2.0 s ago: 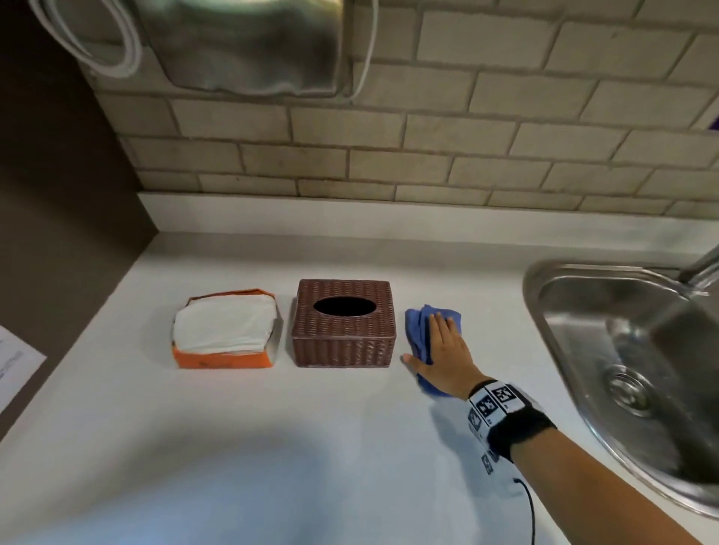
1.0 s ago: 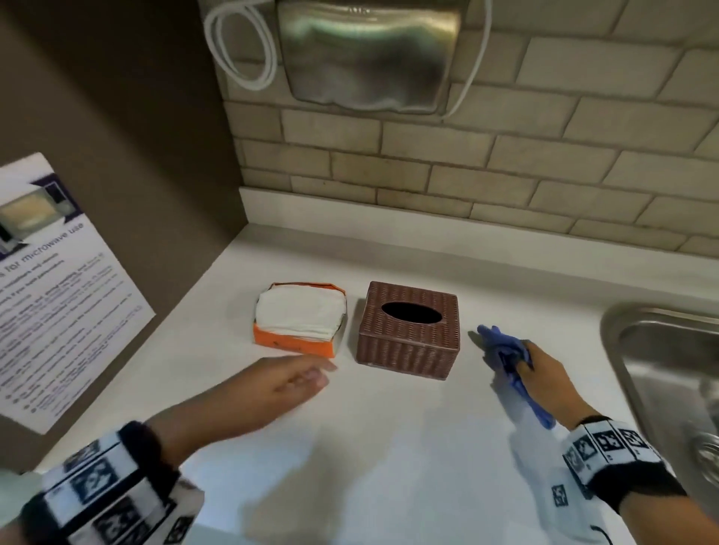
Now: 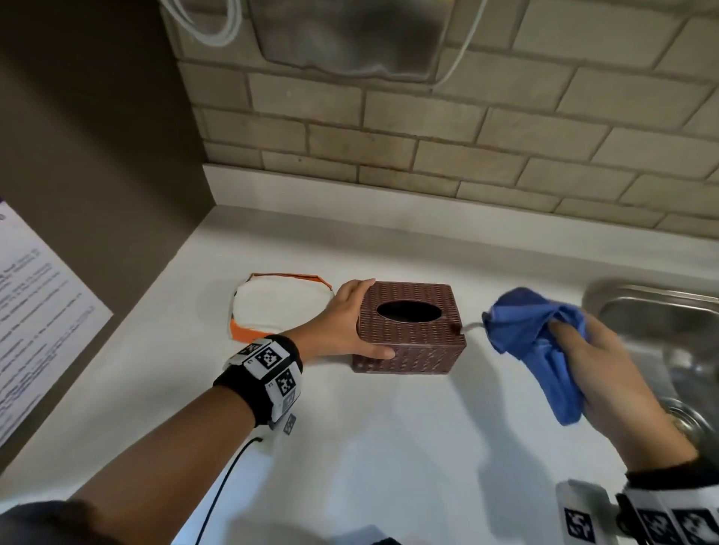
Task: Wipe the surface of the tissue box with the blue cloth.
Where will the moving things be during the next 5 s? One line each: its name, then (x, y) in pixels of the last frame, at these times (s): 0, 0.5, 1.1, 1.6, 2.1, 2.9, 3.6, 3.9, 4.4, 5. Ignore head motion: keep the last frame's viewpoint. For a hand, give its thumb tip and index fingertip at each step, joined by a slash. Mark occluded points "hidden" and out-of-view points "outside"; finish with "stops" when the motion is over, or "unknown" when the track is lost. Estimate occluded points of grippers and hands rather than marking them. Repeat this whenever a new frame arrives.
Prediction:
blue cloth: (539, 340) (426, 308) (444, 322) (434, 299) (414, 294) (419, 300) (418, 321) (420, 322) (419, 321) (411, 324)
brown woven tissue box: (409, 327) (398, 328) (403, 331) (401, 330) (407, 331) (405, 332) (405, 333) (405, 333) (407, 333) (422, 335)
left hand: (393, 353)/(373, 279) (390, 333)/(368, 279) (393, 335)/(368, 281) (394, 334)/(367, 281) (394, 334)/(371, 283) (394, 334)/(372, 283) (392, 336)/(369, 283) (393, 337)/(369, 283) (394, 337)/(369, 283) (400, 375)/(370, 290)
right hand: (550, 317)/(529, 310) (444, 348)/(425, 305) (477, 371)/(441, 325) (444, 340)/(421, 306) (429, 319)/(400, 285) (404, 321)/(397, 297) (421, 387)/(421, 307) (422, 343)/(414, 310) (413, 356)/(415, 313) (414, 357)/(404, 317)

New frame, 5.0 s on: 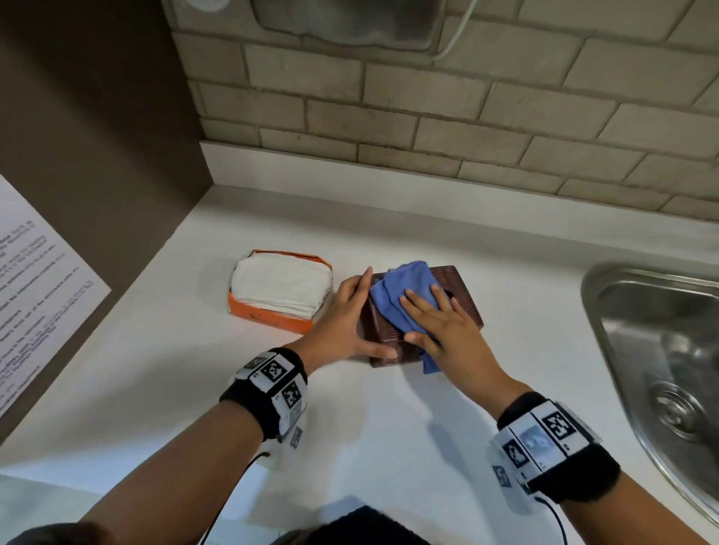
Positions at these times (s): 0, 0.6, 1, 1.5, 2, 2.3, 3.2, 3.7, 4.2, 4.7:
blue cloth: (407, 301) (390, 293) (402, 299) (444, 293) (443, 291) (448, 293) (426, 298) (442, 282) (461, 302) (445, 303)
brown woven tissue box: (419, 315) (420, 312) (425, 312) (420, 314) (422, 324) (425, 325) (428, 328) (426, 312) (420, 303) (418, 307)
left hand: (396, 352)/(367, 269) (395, 345)/(374, 276) (418, 333)/(372, 257) (414, 341)/(375, 262) (413, 314)/(392, 284) (406, 317)/(379, 279) (410, 321)/(390, 282) (399, 288)/(398, 289) (396, 281)/(394, 286) (395, 282)/(395, 283)
right hand: (409, 333)/(401, 295) (391, 317)/(377, 292) (397, 339)/(393, 290) (451, 323)/(443, 288) (447, 318)/(436, 280) (449, 307)/(435, 282) (427, 319)/(410, 282) (436, 321)/(442, 286) (433, 329)/(446, 295) (413, 319)/(439, 279)

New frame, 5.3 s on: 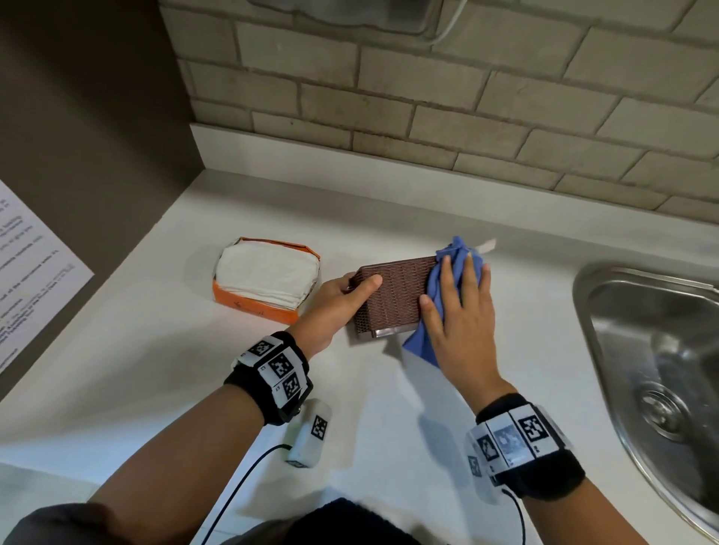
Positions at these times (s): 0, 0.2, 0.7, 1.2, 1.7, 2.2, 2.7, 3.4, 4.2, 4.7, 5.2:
blue cloth: (444, 294) (410, 285) (447, 286) (455, 325) (476, 332) (455, 288) (407, 301) (439, 287) (470, 329) (448, 319) (449, 318)
brown woven tissue box: (407, 297) (415, 293) (409, 297) (408, 305) (412, 309) (411, 293) (406, 300) (401, 308) (407, 311) (392, 327) (389, 329)
left hand: (379, 276)/(378, 278) (377, 277)/(380, 280) (384, 279)/(382, 280) (410, 288)/(404, 278) (405, 302)/(419, 278) (377, 293)/(389, 270) (371, 295)/(384, 289) (366, 298)/(387, 289) (398, 287)/(396, 294) (355, 320)/(367, 309) (351, 322)/(365, 309)
right hand: (425, 296)/(447, 259) (384, 308)/(396, 265) (427, 292)/(437, 256) (464, 278)/(461, 252) (476, 299)/(469, 261) (443, 284)/(439, 247) (401, 314)/(386, 278) (427, 291)/(417, 258) (475, 289)/(453, 266) (440, 305)/(430, 276) (438, 299)/(424, 272)

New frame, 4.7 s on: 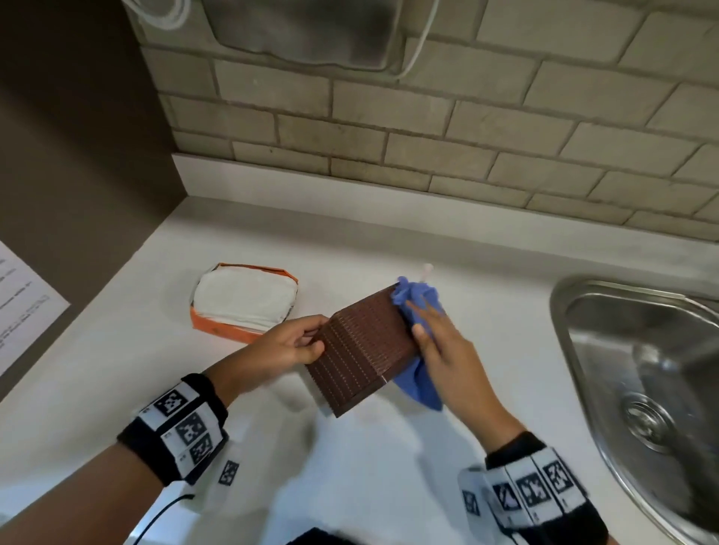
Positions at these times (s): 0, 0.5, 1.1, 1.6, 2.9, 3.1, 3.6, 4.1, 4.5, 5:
blue cloth: (419, 339) (419, 339) (414, 329) (418, 336) (383, 316) (367, 303) (387, 317) (381, 319) (383, 323) (416, 317)
brown woven tissue box: (365, 348) (362, 351) (360, 349) (360, 351) (380, 335) (383, 332) (382, 332) (374, 327) (376, 333) (378, 347)
left hand: (329, 343)/(342, 331) (325, 345)/(340, 331) (315, 355)/(333, 337) (314, 365)/(333, 341) (361, 331)/(375, 313) (360, 331)/(372, 317) (361, 331)/(376, 312) (356, 325)/(369, 308) (352, 333)/(366, 315) (353, 352)/(364, 320)
right hand: (411, 325)/(400, 298) (409, 320)/(394, 294) (409, 312)/(397, 285) (410, 302)/(401, 284) (375, 352)/(363, 313) (382, 342)/(357, 312) (374, 336)/(365, 296) (372, 338)/(359, 302) (376, 336)/(360, 310) (397, 314)/(402, 270)

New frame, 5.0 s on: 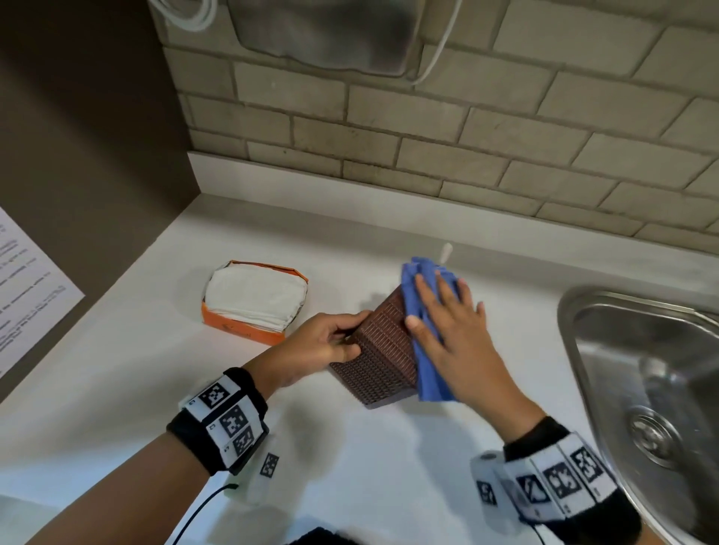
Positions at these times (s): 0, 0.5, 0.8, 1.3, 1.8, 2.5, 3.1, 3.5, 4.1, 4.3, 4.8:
blue cloth: (427, 320) (439, 356) (447, 360) (436, 336) (435, 327) (438, 337) (467, 316) (421, 325) (437, 333) (415, 330) (408, 323)
brown woven tissue box: (388, 348) (381, 348) (387, 347) (383, 356) (387, 351) (394, 343) (397, 352) (390, 369) (390, 359) (385, 364) (386, 349)
left hand: (362, 353)/(373, 322) (406, 316)/(389, 336) (380, 325)/(394, 320) (355, 354)/(371, 335) (360, 354)/(372, 329) (367, 369)/(380, 335) (347, 366)/(378, 343) (347, 381)/(375, 363) (347, 363)/(372, 342) (345, 361)/(372, 338) (354, 338)/(370, 326)
right hand: (408, 317)/(413, 273) (423, 320)/(425, 280) (442, 321)/(430, 288) (424, 322)/(419, 293) (425, 318)/(425, 285) (425, 331)/(432, 294) (484, 277)/(466, 274) (408, 328)/(402, 334) (429, 298)/(424, 306) (405, 315)/(401, 328) (409, 337)/(392, 310)

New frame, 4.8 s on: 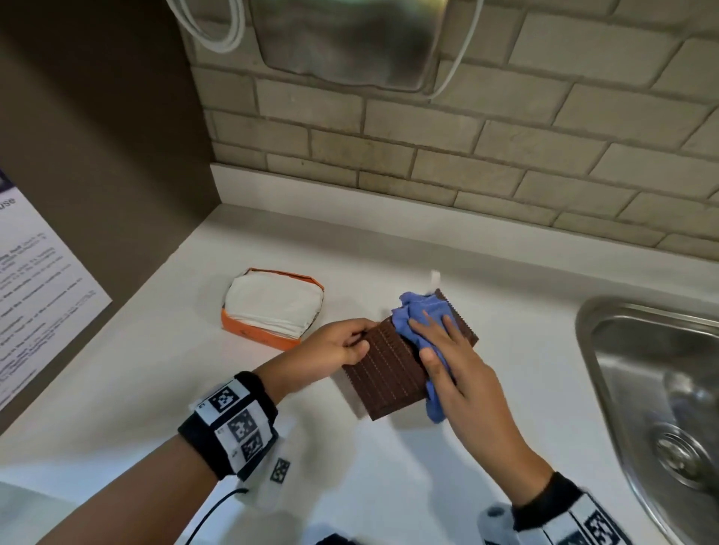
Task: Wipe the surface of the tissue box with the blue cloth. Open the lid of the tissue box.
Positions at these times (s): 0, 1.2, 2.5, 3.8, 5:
blue cloth: (425, 331) (413, 325) (441, 335) (497, 364) (504, 367)
brown woven tissue box: (402, 357) (402, 348) (386, 344) (394, 342) (401, 340)
left hand: (370, 346)/(386, 335) (351, 349)/(372, 351) (345, 359)/(354, 346) (341, 341)/(358, 343) (376, 326)/(371, 316)
right hand: (426, 346)/(409, 319) (407, 341)/(399, 306) (427, 337)/(429, 300) (480, 344)/(470, 350) (429, 343)/(439, 337)

